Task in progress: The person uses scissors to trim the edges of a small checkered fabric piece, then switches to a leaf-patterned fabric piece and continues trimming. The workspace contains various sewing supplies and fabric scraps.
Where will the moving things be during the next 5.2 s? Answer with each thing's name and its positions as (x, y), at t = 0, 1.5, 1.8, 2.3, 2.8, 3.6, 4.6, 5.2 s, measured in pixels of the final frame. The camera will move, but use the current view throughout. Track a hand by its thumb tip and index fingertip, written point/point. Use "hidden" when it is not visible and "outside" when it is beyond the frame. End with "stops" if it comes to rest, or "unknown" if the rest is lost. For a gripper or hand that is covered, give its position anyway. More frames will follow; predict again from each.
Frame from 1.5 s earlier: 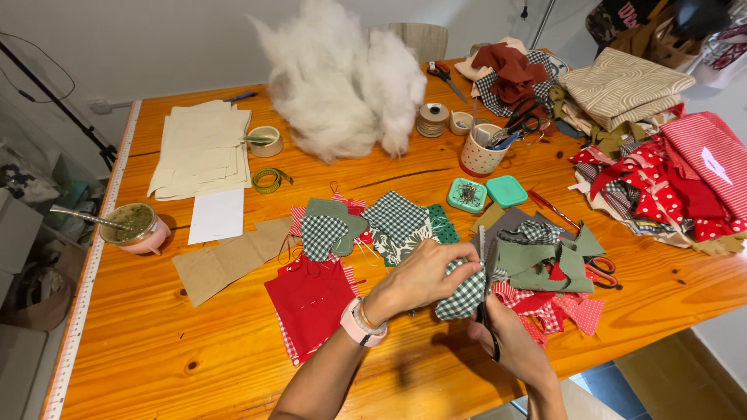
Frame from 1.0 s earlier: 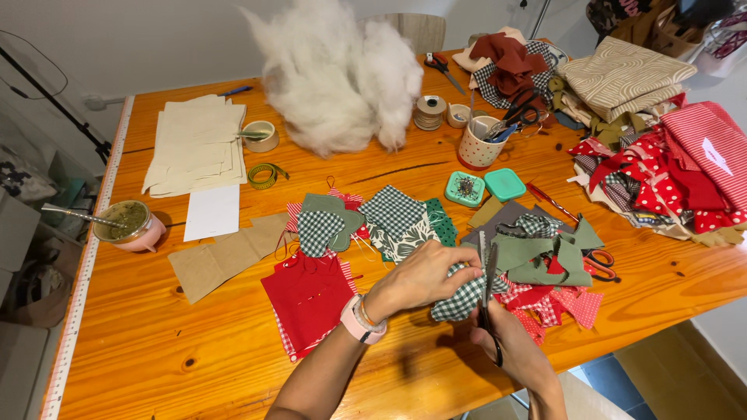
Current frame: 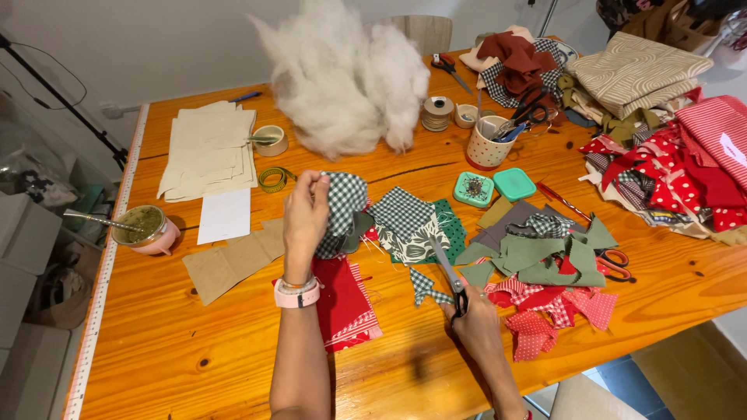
black-handled pinking shears: (453, 282) (488, 230) (500, 231) (506, 236) (465, 293) (439, 271) (443, 263) (446, 257)
green checkered fabric piece: (342, 208) (319, 232) stops
green checkered fabric piece: (403, 211) (420, 252) (428, 245) (436, 260) (420, 207) (425, 210) stops
left hand: (325, 178)/(328, 184) (439, 231)/(435, 219) (414, 197)/(414, 195) (448, 264)/(440, 252) (423, 202)/(425, 195) (430, 205)/(407, 212) (434, 208)/(408, 216) (438, 213)/(414, 214)
right hand: (443, 307)/(461, 305) (449, 246)/(473, 242) (458, 246)/(483, 244) (461, 242)/(487, 245) (476, 293)/(452, 291) (437, 289)/(422, 288) (434, 275)/(426, 283) (444, 272)/(429, 279)

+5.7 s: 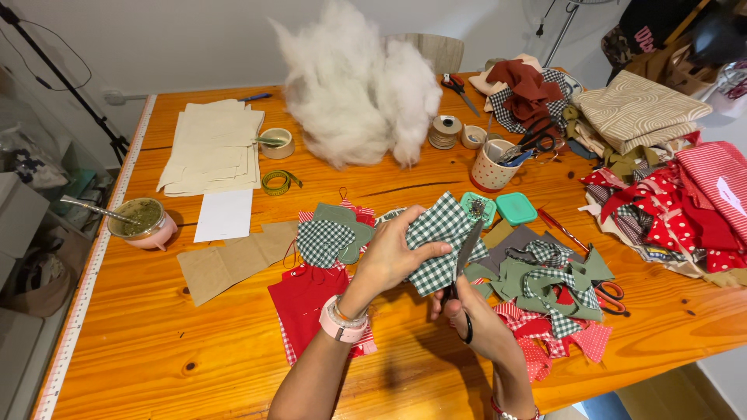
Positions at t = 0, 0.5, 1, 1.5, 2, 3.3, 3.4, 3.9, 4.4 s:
green checkered fabric piece: (441, 243) (437, 242) (431, 248) (431, 260) (422, 262) (427, 265) stops
left hand: (452, 246)/(431, 235) (448, 230)/(435, 233) (445, 226)/(423, 234) (452, 235)/(435, 238) (446, 227)/(435, 239) (450, 229)/(417, 249) (450, 228)/(421, 249) (454, 235)/(450, 235) (450, 235)/(442, 239)
right hand: (454, 299)/(432, 290) (441, 301)/(434, 303) (442, 301)/(433, 298) (452, 306)/(438, 297) (440, 303)/(442, 304) (449, 306)/(441, 289) (449, 307)/(447, 300) (456, 313)/(452, 302) (450, 305)/(456, 299)

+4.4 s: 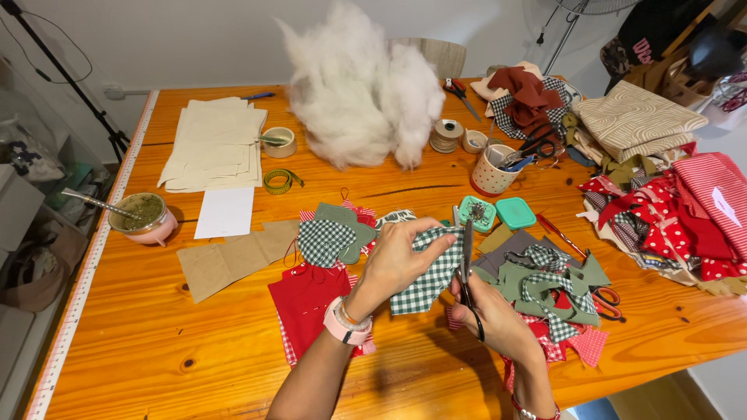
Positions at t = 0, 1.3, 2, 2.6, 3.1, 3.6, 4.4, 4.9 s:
green checkered fabric piece: (427, 270) (435, 239) (441, 234) (440, 238) (435, 238) (436, 240) (437, 242) (437, 246)
left hand: (454, 236)/(445, 240) (427, 209)/(426, 206) (456, 233)/(425, 205) (461, 237)/(433, 208) (457, 233)/(428, 223) (457, 239)/(429, 212) (458, 236)/(428, 237) (457, 242)/(434, 246)
right hand: (451, 306)/(457, 301) (458, 291)/(465, 295) (446, 299)/(444, 295) (458, 293)/(445, 293) (445, 308)/(448, 306) (457, 309)/(458, 304) (463, 307)/(461, 301) (459, 314)/(464, 305)

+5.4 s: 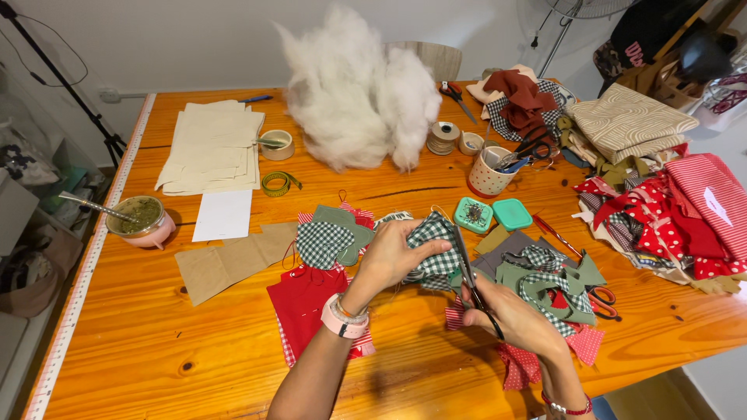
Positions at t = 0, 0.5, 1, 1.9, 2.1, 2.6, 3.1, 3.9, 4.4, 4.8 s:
black-handled pinking shears: (473, 286) (473, 285) (477, 288) (501, 309) (522, 279) (508, 220) (485, 208) (511, 323) (501, 304) (487, 285)
green checkered fabric piece: (433, 250) (434, 252) (436, 256) (424, 248) (429, 253) (443, 270) (440, 257) (439, 264) (440, 270) (443, 269)
left hand: (450, 244)/(423, 254) (451, 251)/(413, 258) (450, 259)/(428, 264) (437, 249)/(416, 248) (450, 255)/(434, 258) (463, 278)/(445, 277) (464, 266)/(446, 268) (453, 267)/(413, 265) (454, 276)/(405, 263) (453, 270)/(425, 277)
right hand: (457, 314)/(468, 305) (464, 318)/(470, 302) (467, 326)/(463, 289) (494, 346)/(486, 297) (504, 310)/(495, 290) (468, 252)/(488, 247) (454, 231)/(470, 226) (530, 352)/(506, 345) (499, 337)/(500, 323) (491, 328)/(469, 278)

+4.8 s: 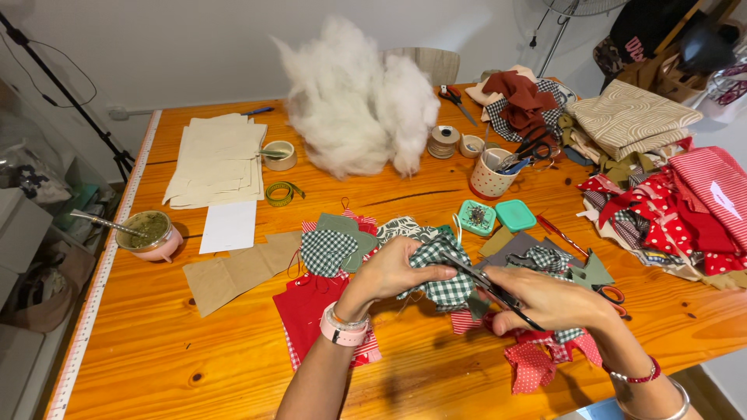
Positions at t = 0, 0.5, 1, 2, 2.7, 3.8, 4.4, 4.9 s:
black-handled pinking shears: (488, 287) (486, 283) (523, 301) (506, 237) (531, 241) (469, 342) (471, 306) (469, 301)
green checkered fabric piece: (442, 273) (438, 267) (429, 260) (432, 253) (441, 253) (442, 266) stops
left hand: (452, 273)/(424, 281) (448, 267)/(425, 274) (442, 257)/(424, 266) (446, 235)/(441, 246) (455, 241)/(450, 249) (445, 258)/(442, 241) (449, 266)/(437, 249) (454, 256)/(444, 249)
right hand: (493, 330)/(471, 280) (493, 330)/(475, 286) (534, 337)/(525, 323) (459, 267)/(485, 253) (469, 261)/(496, 261) (471, 360)/(454, 362) (459, 325)/(461, 316) (458, 326)/(458, 319)

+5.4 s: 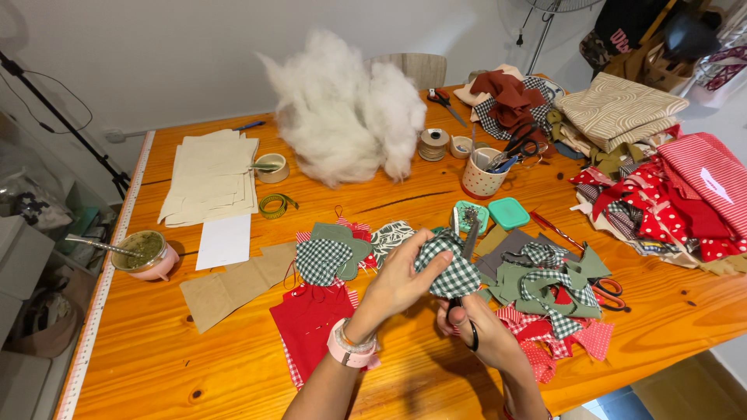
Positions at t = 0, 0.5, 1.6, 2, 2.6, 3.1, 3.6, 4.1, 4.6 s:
green checkered fabric piece: (447, 266) (440, 280) (432, 283) (436, 284) (419, 284) (417, 283) (432, 257) (446, 240) (454, 253)
left hand: (449, 252)/(435, 253) (440, 243)/(423, 262) (430, 239)/(417, 256) (432, 241)/(422, 250) (431, 244)/(423, 260) (432, 249)/(419, 260) (430, 247)/(433, 237) (452, 235)/(441, 238) (465, 242)/(448, 253)
right hand: (451, 304)/(449, 317) (446, 311)/(450, 325) (443, 320)/(443, 328) (439, 314)/(444, 311) (440, 324)/(440, 303) (448, 324)/(449, 317) (443, 299)/(444, 300) (445, 288)/(445, 287) (467, 292)/(451, 293)

